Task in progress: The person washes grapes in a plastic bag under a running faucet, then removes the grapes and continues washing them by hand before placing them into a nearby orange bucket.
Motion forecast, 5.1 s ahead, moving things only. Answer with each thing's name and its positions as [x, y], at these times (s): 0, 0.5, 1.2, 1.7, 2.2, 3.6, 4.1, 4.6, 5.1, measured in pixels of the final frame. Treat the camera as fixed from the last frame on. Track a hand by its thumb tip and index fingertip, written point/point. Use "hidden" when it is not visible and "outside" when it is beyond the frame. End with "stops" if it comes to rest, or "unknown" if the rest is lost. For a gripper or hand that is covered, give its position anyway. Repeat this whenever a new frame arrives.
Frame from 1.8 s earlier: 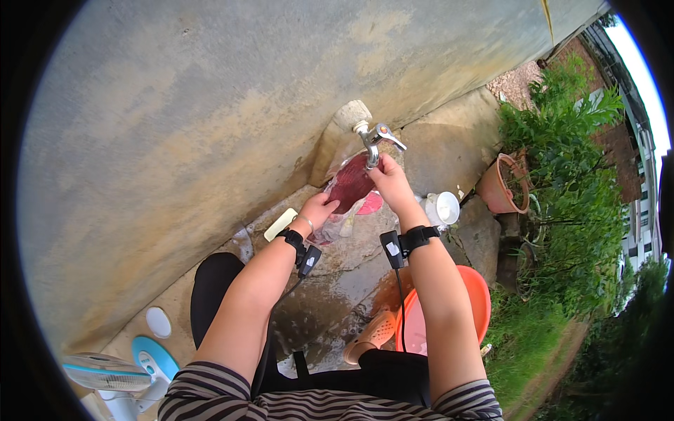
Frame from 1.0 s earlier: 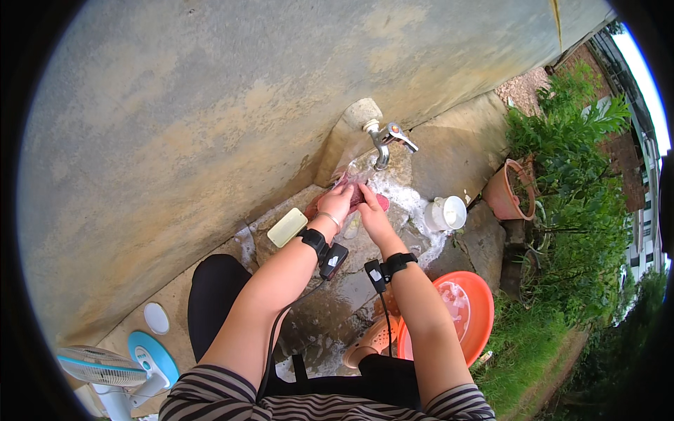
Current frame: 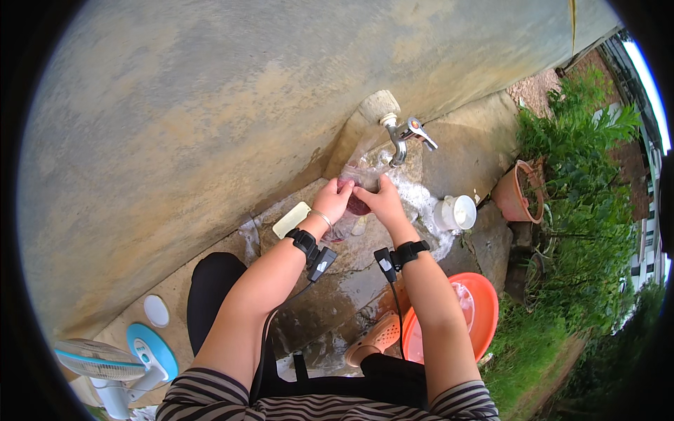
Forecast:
dark red insole: [358, 194] [356, 188] [359, 180] [346, 171] [344, 167] [373, 182] [364, 179] [364, 186] [364, 190]
left hand: [351, 183]/[348, 184] [337, 179]/[352, 194] [355, 198]/[359, 187] [354, 187]/[350, 180] [344, 181]/[345, 179] [368, 201]/[365, 184] [362, 191]/[362, 187] [366, 203]/[360, 171] [364, 183]/[368, 179]
right hand: [359, 189]/[367, 181] [364, 194]/[366, 187] [364, 194]/[371, 183] [358, 173]/[356, 170] [357, 156]/[357, 160] [386, 169]/[381, 165] [362, 193]/[373, 187] [367, 174]/[370, 169] [368, 180]/[368, 176]

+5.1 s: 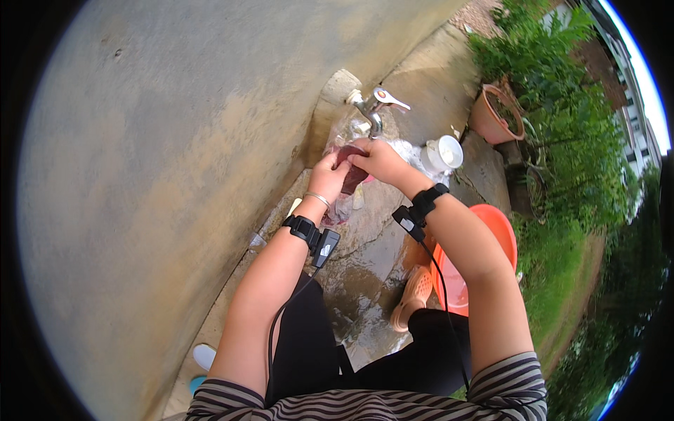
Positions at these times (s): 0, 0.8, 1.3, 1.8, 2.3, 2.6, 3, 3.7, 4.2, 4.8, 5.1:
dark red insole: [351, 168] [336, 176] [327, 177] [338, 175] [325, 171] [321, 164] [323, 166] [335, 167] [340, 154] [337, 161] [337, 163]
left hand: [348, 161]/[350, 156] [333, 175]/[335, 171] [321, 176]/[325, 170] [337, 174]/[341, 169] [319, 167]/[326, 160] [314, 162]/[321, 153] [316, 164]/[325, 154] [330, 158]/[333, 148] [334, 151]/[330, 141] [333, 153]/[333, 146] [330, 148]/[332, 142]
right hand: [352, 158]/[350, 154] [352, 174]/[357, 165] [347, 166]/[349, 165] [353, 173]/[342, 164] [345, 156]/[344, 160] [350, 155]/[344, 155] [351, 153]/[346, 152] [351, 171]/[347, 163] [354, 159]/[347, 152] [354, 174]/[356, 139] [344, 185]/[347, 154]

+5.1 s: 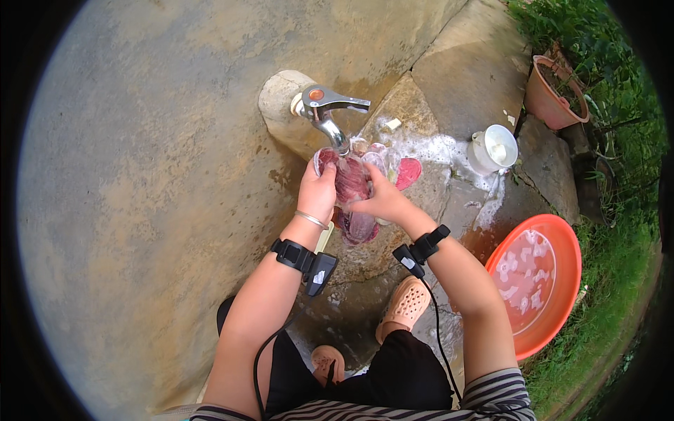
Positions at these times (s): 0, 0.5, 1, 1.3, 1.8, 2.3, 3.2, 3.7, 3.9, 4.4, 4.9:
dark red insole: [343, 177] [350, 170] [344, 167] [345, 175] [353, 182] [350, 177] [348, 172] [355, 168] [350, 175] [351, 176] [343, 191]
dark red insole: [354, 180] [359, 169] [358, 176] [357, 181] [357, 183] [359, 174] [366, 174] [365, 167] [361, 167] [357, 172] [356, 179]
left hand: [331, 161]/[335, 153] [344, 156]/[354, 159] [338, 160]/[351, 171] [348, 164]/[338, 171] [360, 191]/[361, 175] [363, 187]/[355, 173] [326, 163]/[348, 169] [335, 161]/[358, 170] [333, 175]/[341, 176] [331, 193]/[334, 197] [318, 186]/[341, 187]
right hand: [353, 204]/[360, 164] [348, 174]/[354, 153] [349, 173]/[353, 169] [360, 173]/[362, 181] [351, 193]/[357, 173] [362, 180]/[349, 170] [361, 179]/[369, 171] [352, 175]/[358, 162] [354, 169]/[362, 157] [367, 154]/[371, 149] [379, 185]/[359, 182]

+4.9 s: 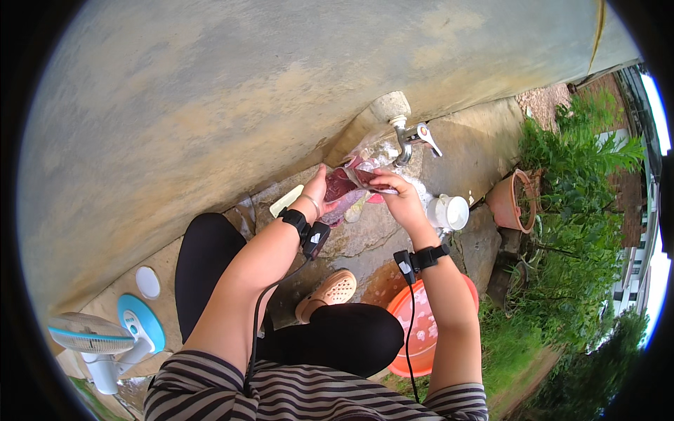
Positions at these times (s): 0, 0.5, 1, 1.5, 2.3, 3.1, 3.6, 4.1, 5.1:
dark red insole: [349, 181] [367, 182] [368, 178] [369, 182] [365, 186] [336, 169] [368, 174] [356, 171] [353, 171]
dark red insole: [363, 179] [377, 192] [368, 192] [366, 197] [365, 194] [354, 213] [371, 177] hidden hidden
purple and red insole: [349, 211] [349, 211] [349, 211] [349, 211] [349, 211] [349, 211] [349, 211] [349, 211] [357, 191]
left hand: [326, 165]/[341, 176] [355, 167]/[361, 166] [370, 183]/[369, 175] [382, 196]/[365, 179] [368, 165]/[371, 164] [345, 173]/[352, 175] [357, 191]/[364, 166] [357, 178]/[355, 158] [357, 176]/[354, 163]
right hand: [383, 193]/[373, 184] [389, 210]/[387, 205] [374, 185]/[380, 175] [378, 180]/[377, 175] [368, 197]/[372, 174] [373, 222]/[362, 212] [360, 185]/[361, 172] [375, 180]/[371, 176] [358, 190]/[358, 182]

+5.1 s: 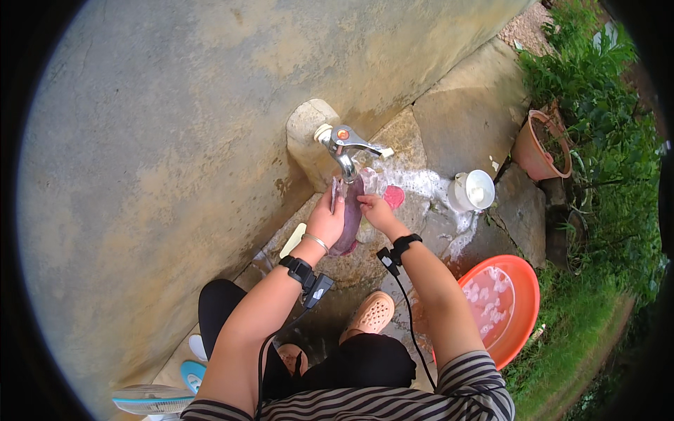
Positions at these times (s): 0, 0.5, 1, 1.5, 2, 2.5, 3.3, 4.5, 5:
dark red insole: [334, 196] [334, 192] [329, 200] [328, 204] [340, 194] [346, 191] [331, 193] [327, 179] [338, 184]
purple and red insole: [350, 214] [339, 212] [336, 209] [326, 200] [329, 198] [325, 200] [327, 215] [333, 205] [337, 203]
left hand: [339, 200]/[334, 187] [340, 198]/[335, 186] [339, 202]/[339, 193] [334, 204]/[326, 189] [350, 197]/[334, 176] [353, 203]/[344, 187] [346, 199]/[342, 181] [330, 173]/[336, 163] [339, 182]/[343, 173]
right hand: [360, 209]/[357, 200] [347, 212]/[348, 190] [355, 189]/[351, 194] [354, 189]/[351, 185] [354, 190]/[348, 188] [340, 197]/[335, 184] [357, 188]/[357, 192] [364, 185]/[359, 183] [354, 189]/[350, 184]

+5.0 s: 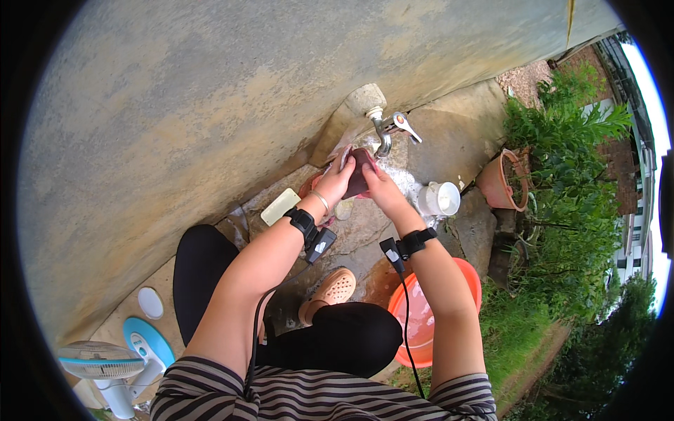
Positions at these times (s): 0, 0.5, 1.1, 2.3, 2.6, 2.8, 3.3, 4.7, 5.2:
dark red insole: [344, 160] [337, 165] hidden hidden hidden hidden hidden [324, 178] [331, 176]
purple and red insole: [358, 173] [354, 170] [343, 177] [338, 176] [343, 183] [342, 181] [323, 181] [322, 190] [330, 183]
left hand: [349, 158]/[348, 152] [347, 163]/[336, 144] [336, 158]/[345, 160] [328, 178]/[325, 181] [337, 190]/[340, 190] [331, 184]/[340, 186] [316, 193]/[316, 195] [325, 185]/[323, 188] [332, 181]/[325, 178]
right hand: [362, 167]/[354, 163] [357, 167]/[354, 168] [339, 192]/[344, 164] [353, 182]/[341, 191] [342, 181]/[339, 191] [336, 185]/[335, 187] [324, 213]/[329, 200] [352, 207]/[347, 203] [328, 199]/[332, 201]

